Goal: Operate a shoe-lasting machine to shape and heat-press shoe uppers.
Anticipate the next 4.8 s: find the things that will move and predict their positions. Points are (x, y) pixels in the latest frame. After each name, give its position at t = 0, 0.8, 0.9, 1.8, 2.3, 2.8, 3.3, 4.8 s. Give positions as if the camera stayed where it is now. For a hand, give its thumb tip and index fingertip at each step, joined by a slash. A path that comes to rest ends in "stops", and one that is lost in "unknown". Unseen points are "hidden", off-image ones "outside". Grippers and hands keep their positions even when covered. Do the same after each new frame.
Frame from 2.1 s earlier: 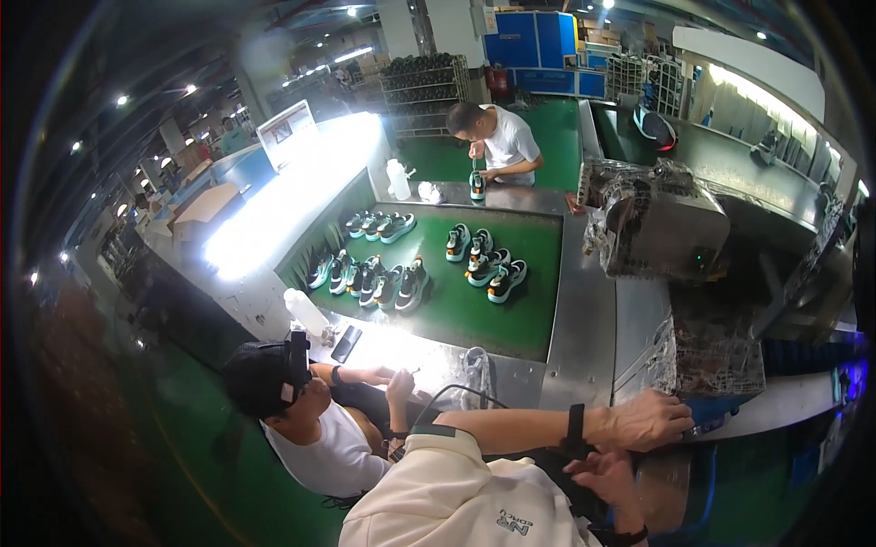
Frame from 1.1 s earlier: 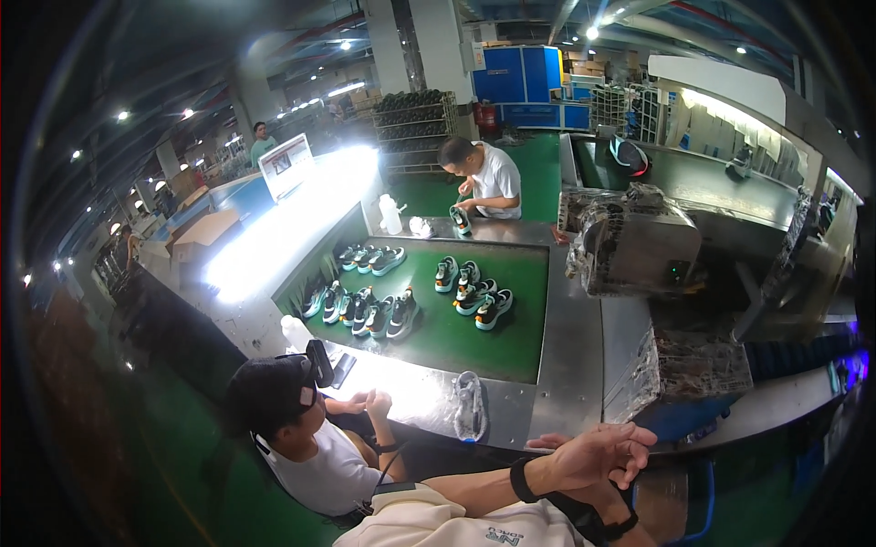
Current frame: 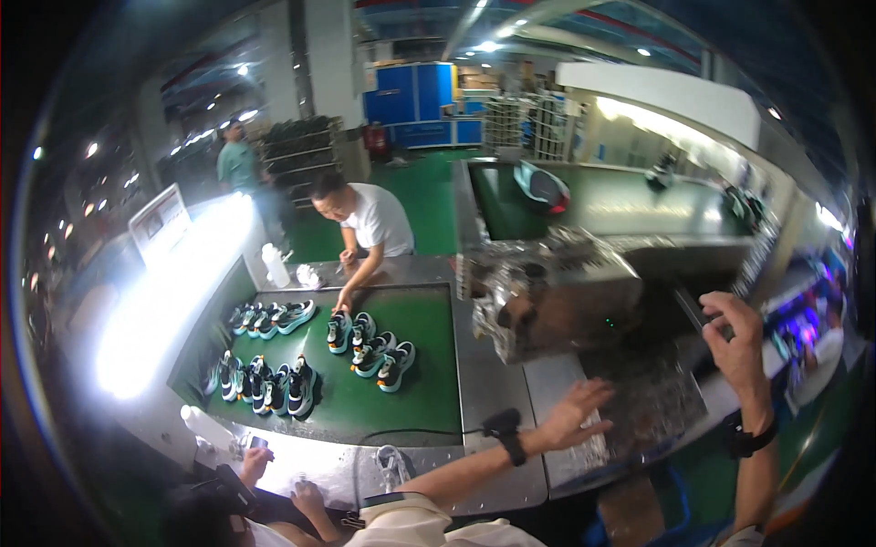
black and turquoise sneaker: (542, 189) (523, 184) (524, 182) outside hidden hidden hidden hidden
left hand: (603, 423)/(607, 390) (627, 418)/(629, 394) (627, 419)/(629, 396) (702, 537)/outside unknown
right hand: (705, 329)/(701, 300) (556, 198)/(536, 191) (559, 196)/(539, 185) unknown

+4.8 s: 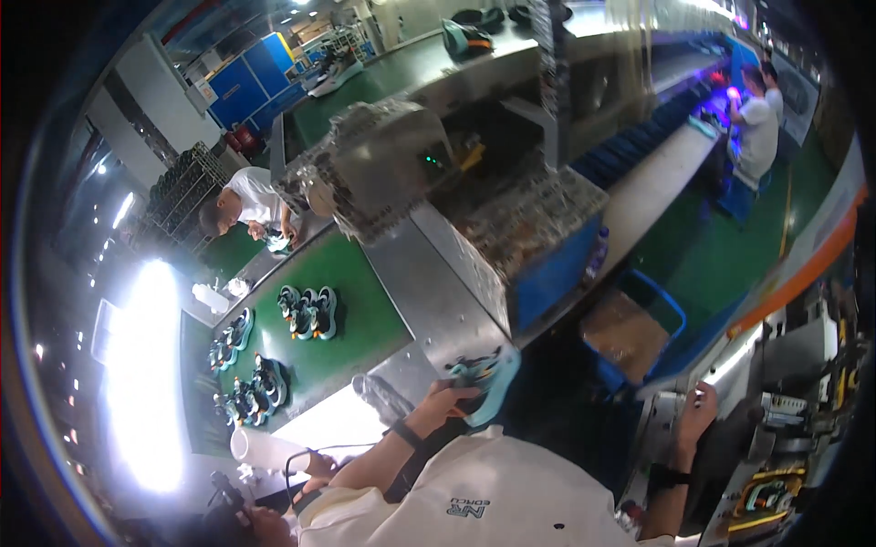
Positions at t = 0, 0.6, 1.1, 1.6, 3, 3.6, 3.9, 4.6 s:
black and turquoise sneaker: (485, 383) (353, 298) (330, 261) hidden hidden hidden hidden (332, 269)
black and turquoise sneaker: (467, 40) (467, 40) (488, 34) (446, 50) outside (759, 538) (760, 497) (764, 497)
black and turquoise sneaker: hidden hidden hidden hidden (768, 504) (756, 507) (731, 450) (565, 423)
left hand: (478, 389)/(478, 387) (365, 308)/(362, 311) (350, 273)/(338, 276) (449, 324)/(470, 310) (745, 515)/(763, 483) (747, 492)/(741, 494) (712, 432)/(719, 422) (544, 426)/(540, 419)
right hand: (695, 394)/(700, 386) (540, 44)/(543, 30) (516, 36)/(537, 34) (479, 58)/(474, 29) unknown

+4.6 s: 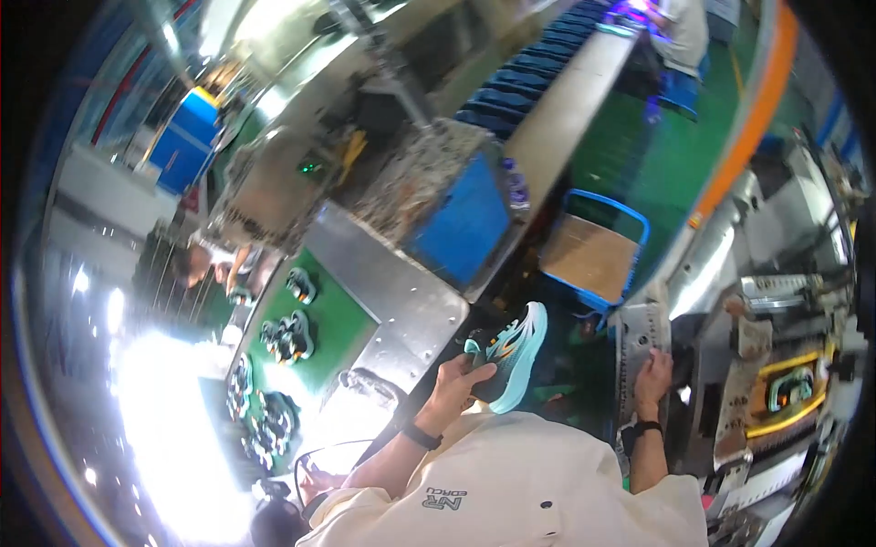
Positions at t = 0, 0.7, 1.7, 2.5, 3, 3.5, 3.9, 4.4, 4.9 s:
black and turquoise sneaker: (508, 360) (348, 335) hidden (329, 345) stops
black and turquoise sneaker: (235, 125) (235, 125) (235, 125) (278, 88) (425, 172) (425, 157) stops
left hand: (492, 367)/(490, 362) (351, 338)/(345, 344) (214, 158)/(200, 157) (268, 122)/(249, 98) (421, 202)/(401, 170) (418, 194)/(394, 158) (427, 189)/(412, 151) stops
right hand: (649, 363)/(653, 351) (583, 181)/(582, 165) (480, 142)/(485, 127) (472, 140)/(474, 125) (350, 133)/(350, 123) (329, 241)/(323, 234) (328, 253)/(315, 241) (313, 294)/(287, 285) (292, 327)/(290, 321)

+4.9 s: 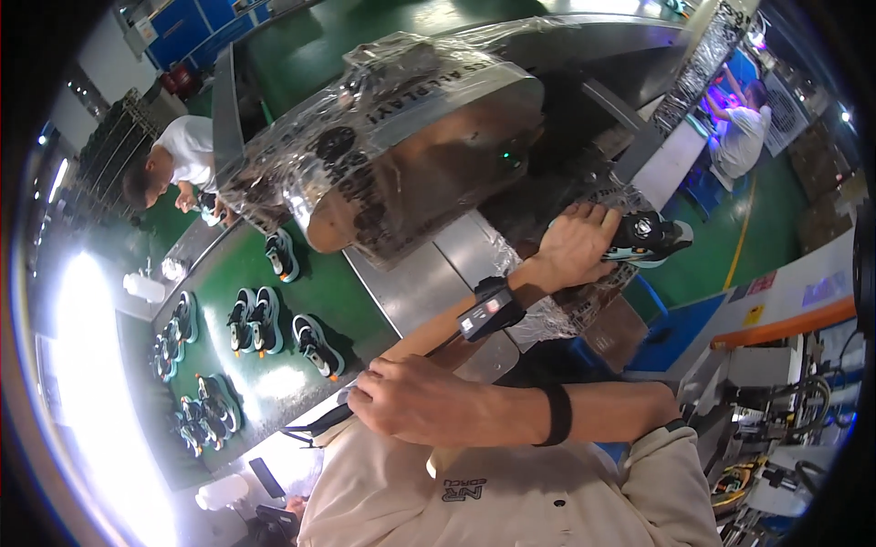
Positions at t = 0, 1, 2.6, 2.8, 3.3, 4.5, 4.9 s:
black and turquoise sneaker: (641, 239) (666, 341) (722, 529) (727, 488) (742, 486) hidden hidden
black and turquoise sneaker: hidden (770, 496) (744, 504) (747, 469) (648, 443) (329, 305) (287, 243)
left hand: (610, 263)/(615, 213) (614, 343)/(652, 299) (717, 493)/(723, 480) (707, 460)/(714, 439) (608, 446)/(602, 432) (339, 312)/(333, 310) (306, 253)/(286, 258)
right hand: (382, 410)/(381, 402) (664, 363)/(700, 305) (725, 530)/(719, 539) (731, 484)/(728, 490) (700, 474)/(707, 470) (633, 37)/(623, 5) outside

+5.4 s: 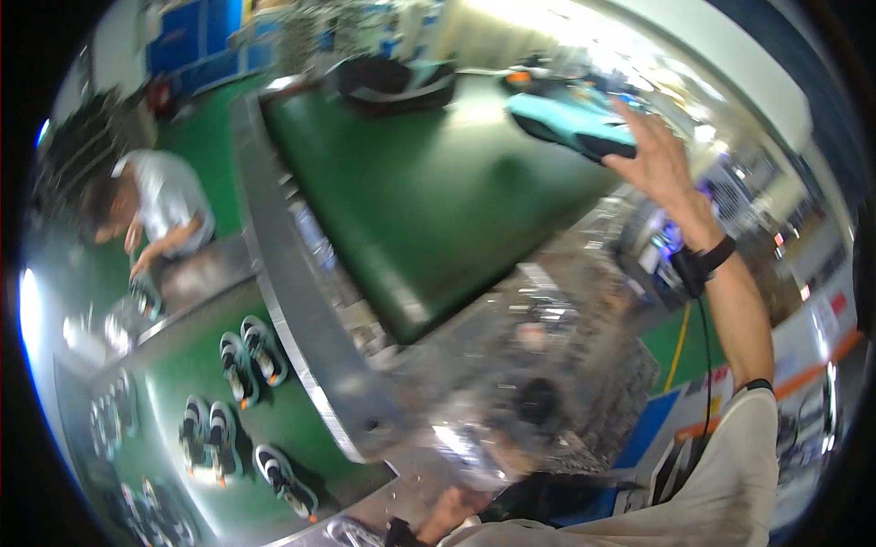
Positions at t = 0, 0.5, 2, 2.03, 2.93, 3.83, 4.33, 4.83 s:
black and turquoise sneaker: (575, 124) (707, 485) hidden outside (706, 544) hidden hidden hidden
black and turquoise sneaker: hidden hidden outside outside (648, 535) (383, 471) (271, 349) (272, 342)
black and turquoise sneaker: (393, 82) (393, 82) (393, 82) (393, 82) (393, 82) (393, 82) (393, 82) (433, 38)
left hand: (475, 494)/(477, 485) (681, 440)/(676, 469) outside outside (622, 544)/(617, 532) (376, 466)/(358, 464) (291, 366)/(262, 358) (299, 361)/(269, 357)
right hand: (610, 154)/(617, 98) (742, 461)/(758, 446) unknown

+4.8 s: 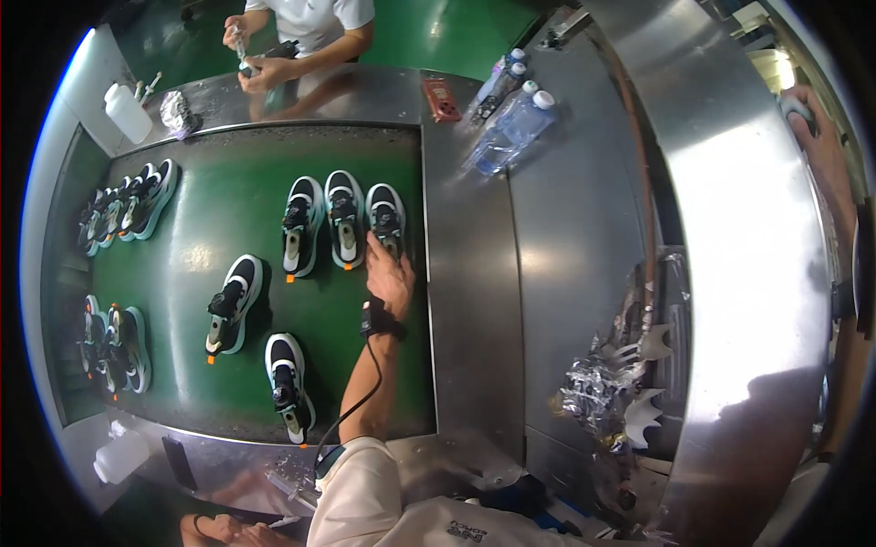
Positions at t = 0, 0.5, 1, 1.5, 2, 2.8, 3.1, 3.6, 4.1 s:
black and turquoise sneaker: (798, 112) (799, 190) (707, 519) outside outside outside outside outside hidden
left hand: (398, 256)/(364, 233) (432, 327)/(408, 295) (652, 534)/(631, 521) outside outside outside outside outside outside
right hand: (784, 116)/(784, 94) (822, 248)/(831, 214) unknown

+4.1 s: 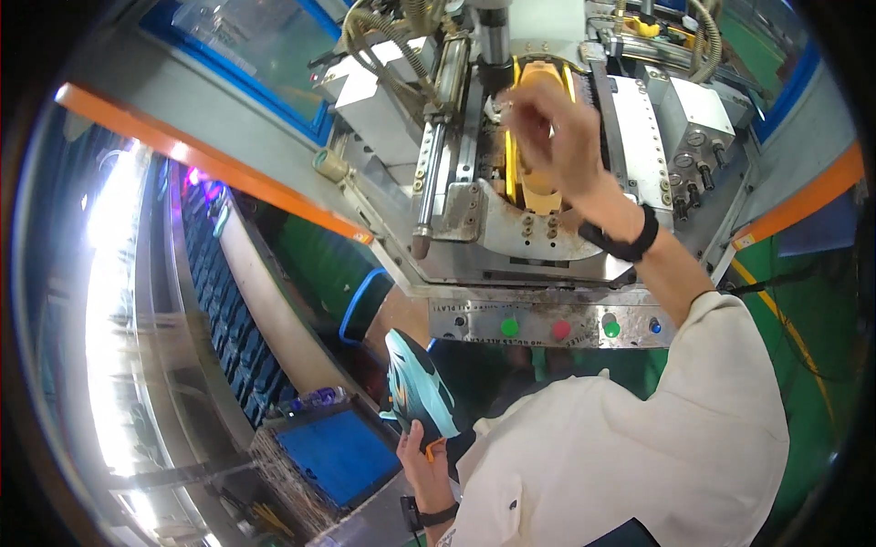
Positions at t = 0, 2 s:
black and turquoise sneaker: (418, 391) (416, 534)
left hand: (413, 426)/(415, 422) (438, 515)/(439, 515)

